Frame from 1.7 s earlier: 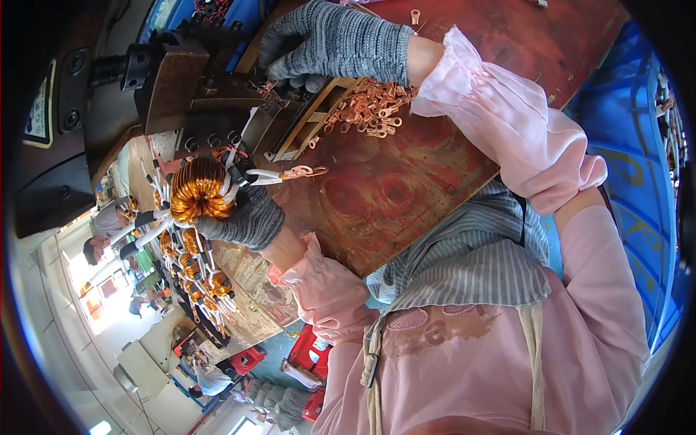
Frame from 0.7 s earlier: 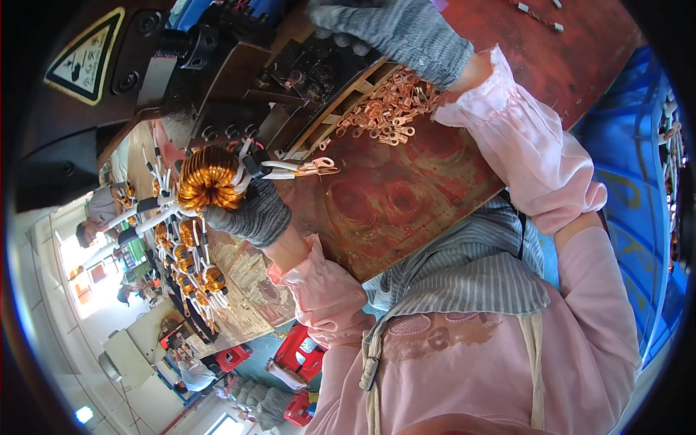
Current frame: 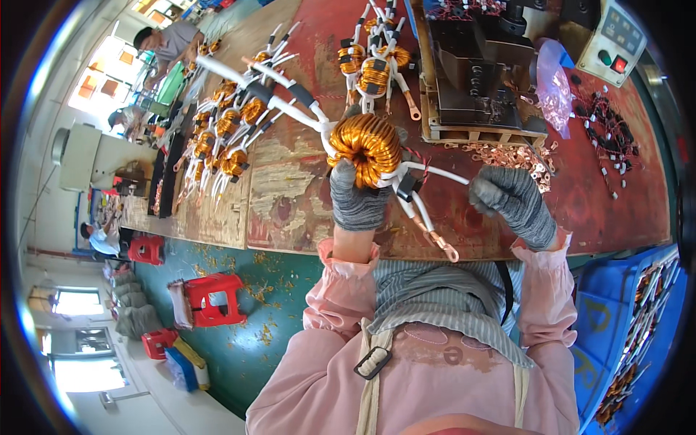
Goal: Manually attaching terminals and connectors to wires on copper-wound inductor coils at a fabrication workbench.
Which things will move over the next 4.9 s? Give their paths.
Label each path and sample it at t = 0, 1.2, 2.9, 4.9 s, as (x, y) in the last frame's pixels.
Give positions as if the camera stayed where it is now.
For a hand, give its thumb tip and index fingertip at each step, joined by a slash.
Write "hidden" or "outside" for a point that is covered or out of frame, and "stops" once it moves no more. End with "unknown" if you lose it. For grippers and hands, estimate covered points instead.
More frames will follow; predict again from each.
copper-wound inductor coil with white leads: (364, 150) (365, 21) hidden hidden
copper-wound inductor coil with white leads: (234, 163) (233, 166) (348, 181) (360, 132)
left hand: (332, 166)/(352, 125) (246, 170)/(223, 157) (310, 212)/(340, 147) (347, 156)/(360, 131)
right hand: (481, 182)/(476, 186) (374, 9)/(366, 15) (459, 260)/(465, 248) (642, 146)/(642, 129)

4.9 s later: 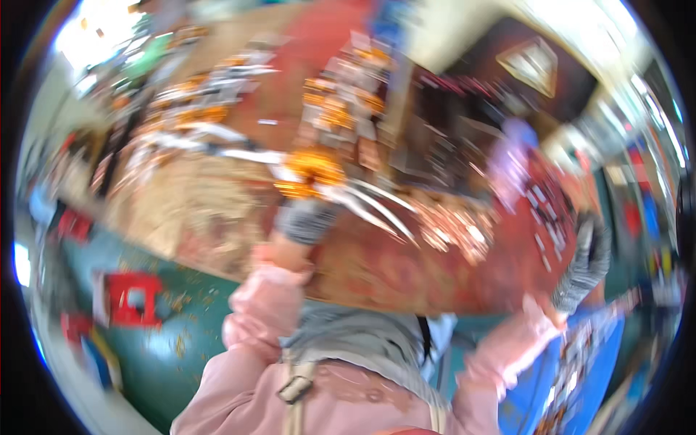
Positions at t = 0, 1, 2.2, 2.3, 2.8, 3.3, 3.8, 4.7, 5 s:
copper-wound inductor coil with white leads: (311, 174) (312, 175) (324, 179) (324, 179) (320, 185) (313, 180) (314, 143) stops
black ring connector with red twisted wire: hidden (580, 198) (423, 249) (423, 248) (366, 216) (339, 206) (340, 170) (337, 165) (337, 164)
left hand: (293, 196)/(311, 173) (319, 199)/(326, 174) (327, 203)/(338, 170) (328, 203)/(339, 170) (328, 229)/(333, 192) (292, 202)/(321, 168) (280, 174)/(324, 136) (299, 160)/(322, 133) (288, 157)/(322, 136)
right hand: (585, 230)/(589, 215) (585, 193)/(587, 190) (438, 263)/(418, 253) (434, 261)/(417, 251) (367, 251)/(369, 237) (417, 230)/(423, 218) (484, 205)/(472, 202) (418, 231)/(415, 216) (430, 217)/(429, 208)

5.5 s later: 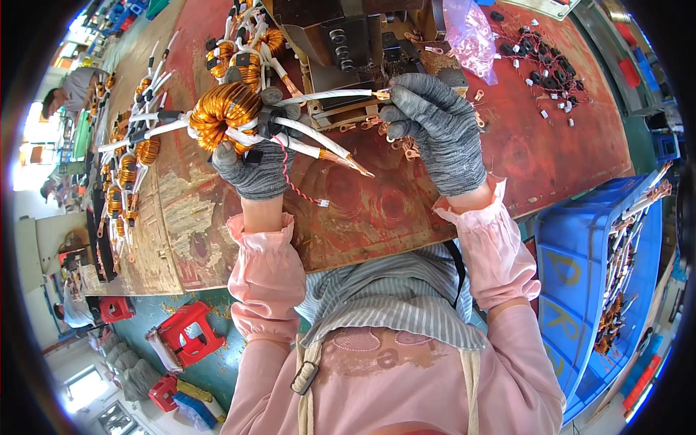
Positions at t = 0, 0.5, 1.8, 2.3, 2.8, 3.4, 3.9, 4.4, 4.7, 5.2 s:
copper-wound inductor coil with white leads: (226, 116) (234, 114) (231, 112) (229, 112) (241, 132) (223, 120) (230, 117) (236, 113) (237, 107) (234, 107)
black ring connector with red twisted wire: (269, 122) (276, 113) (265, 111) (268, 109) (292, 144) (272, 119) (275, 116) (286, 113) (285, 102) (278, 103)
copper ring terminal: (384, 95) (379, 70) (363, 64) (370, 76) (392, 182) (351, 172) (360, 172) hidden hidden hidden
copper ring terminal: hidden hidden hidden hidden hidden hidden (373, 106) (379, 85) (377, 70) (376, 60)
left hand: (216, 150)/(232, 103) (232, 152)/(248, 107) (237, 133)/(243, 100) (217, 139)/(234, 101) (210, 163)/(233, 109) (202, 150)/(226, 107) (209, 150)/(233, 104) (225, 144)/(247, 105) (239, 136)/(244, 97) (233, 134)/(243, 97)
right hand: (410, 93)/(399, 83) (404, 64)/(396, 55) (431, 35)/(429, 33) (372, 137)/(374, 113) (391, 131)/(383, 115) (383, 136)/(383, 119) (399, 104)/(384, 99) (405, 83)/(392, 74) (399, 65)/(392, 55) (390, 57)/(385, 50)

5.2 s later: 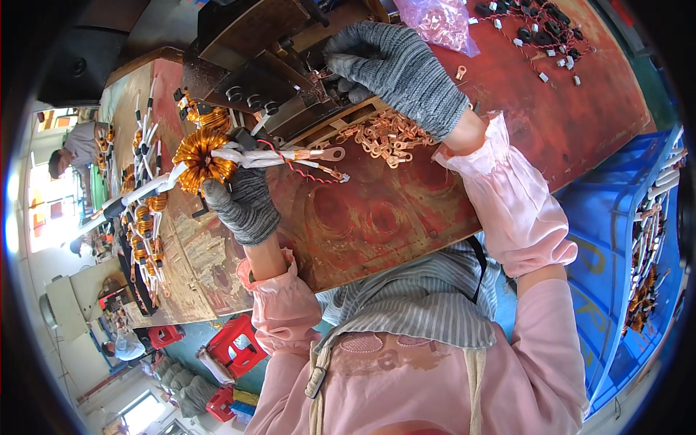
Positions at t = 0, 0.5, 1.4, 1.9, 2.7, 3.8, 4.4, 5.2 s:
copper-wound inductor coil with white leads: (203, 161) (202, 161) (207, 180) (181, 221) (201, 177) stops
copper-wound inductor coil with white leads: hidden hidden hidden hidden hidden (132, 327) (207, 302) (201, 227)
black ring connector with red twisted wire: (247, 140) (244, 139) (265, 159) (223, 218) (217, 194) (217, 194) hidden hidden
copper ring terminal: (319, 75) (316, 75) (279, 200) (269, 253) (230, 239) (230, 239) hidden hidden
left hand: (206, 191)/(212, 145) (202, 191)/(209, 149) (212, 216)/(210, 167) (181, 227)/(192, 203) (147, 203)/(131, 199) (137, 349)/(129, 318) (217, 329)/(185, 274) (208, 266)/(215, 184)
right hand: (334, 65)/(331, 57) (330, 64)/(329, 48) (348, 111)/(345, 78) (336, 246)/(333, 241) (368, 235)/(364, 228) (324, 259)/(316, 251) (313, 305)/(300, 283) (494, 73)/(484, 76)

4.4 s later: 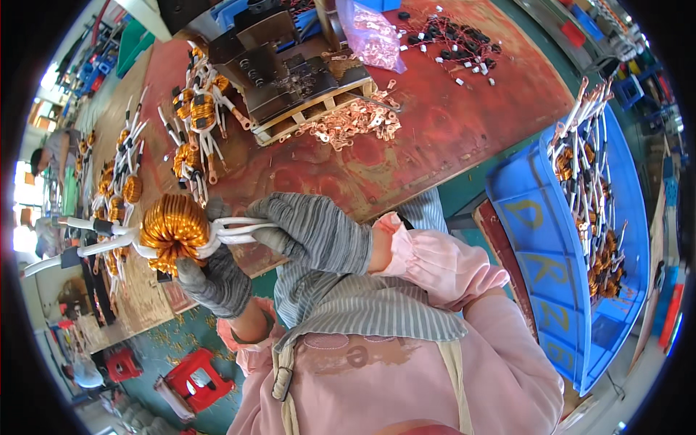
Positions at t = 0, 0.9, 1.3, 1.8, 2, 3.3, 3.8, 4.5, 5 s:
copper-wound inductor coil with white leads: (174, 232) (179, 185) (187, 168) (191, 167) (196, 173) (252, 213) (275, 226) (183, 244) (211, 214)
black ring connector with red twisted wire: hidden hidden hidden (509, 1) (493, 15) (334, 206) (324, 245) (218, 232) (258, 221)
left hand: (176, 266)/(156, 224) (179, 216)/(196, 156) (183, 203)/(210, 143) (195, 197)/(215, 146) (207, 200)/(220, 158) (271, 252)/(255, 192) (281, 273)/(281, 197) (217, 283)/(215, 222) (219, 260)/(231, 201)
right hand: (265, 236)/(255, 215) (402, 73)/(397, 77) (419, 42)/(422, 32) outside (501, 22)/(496, 9) (353, 212)/(328, 184) (318, 225)/(309, 188) (283, 225)/(284, 207) (331, 228)/(322, 223)

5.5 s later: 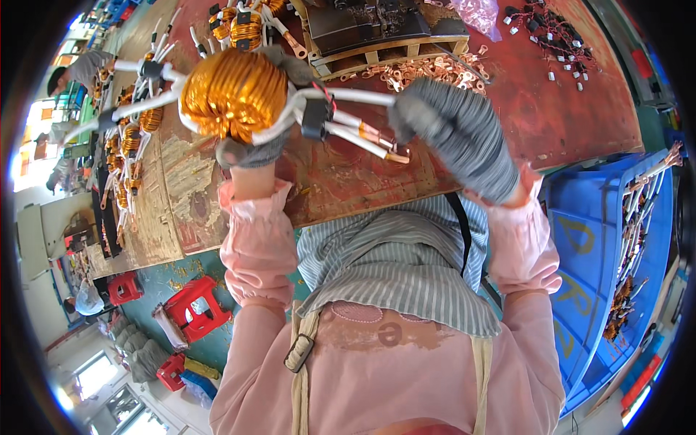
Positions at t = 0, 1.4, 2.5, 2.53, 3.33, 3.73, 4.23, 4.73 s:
copper-wound inductor coil with white leads: (233, 96) (241, 59) (244, 45) (245, 43) (245, 47) (245, 39) (257, 60) (266, 47)
black ring connector with red twisted wire: (315, 117) (303, 66) (299, 43) (300, 43) (299, 48) (298, 39) (320, 76) (346, 60)
copper ring terminal: hidden (381, 43) (375, 4) (377, 5) (366, 16) (369, 7) hidden hidden
left hand: (207, 162)/(260, 59) (233, 86)/(256, 39) (245, 62)/(264, 26) (246, 61)/(265, 25) (237, 66)/(253, 31) (239, 56)/(259, 25) (236, 82)/(276, 38) (233, 82)/(287, 29)
right hand: (412, 115)/(399, 111) (402, 46)/(394, 35) (389, 1)/outside (392, 1)/outside outside outside (373, 105)/(365, 74) (403, 56)/(400, 66)

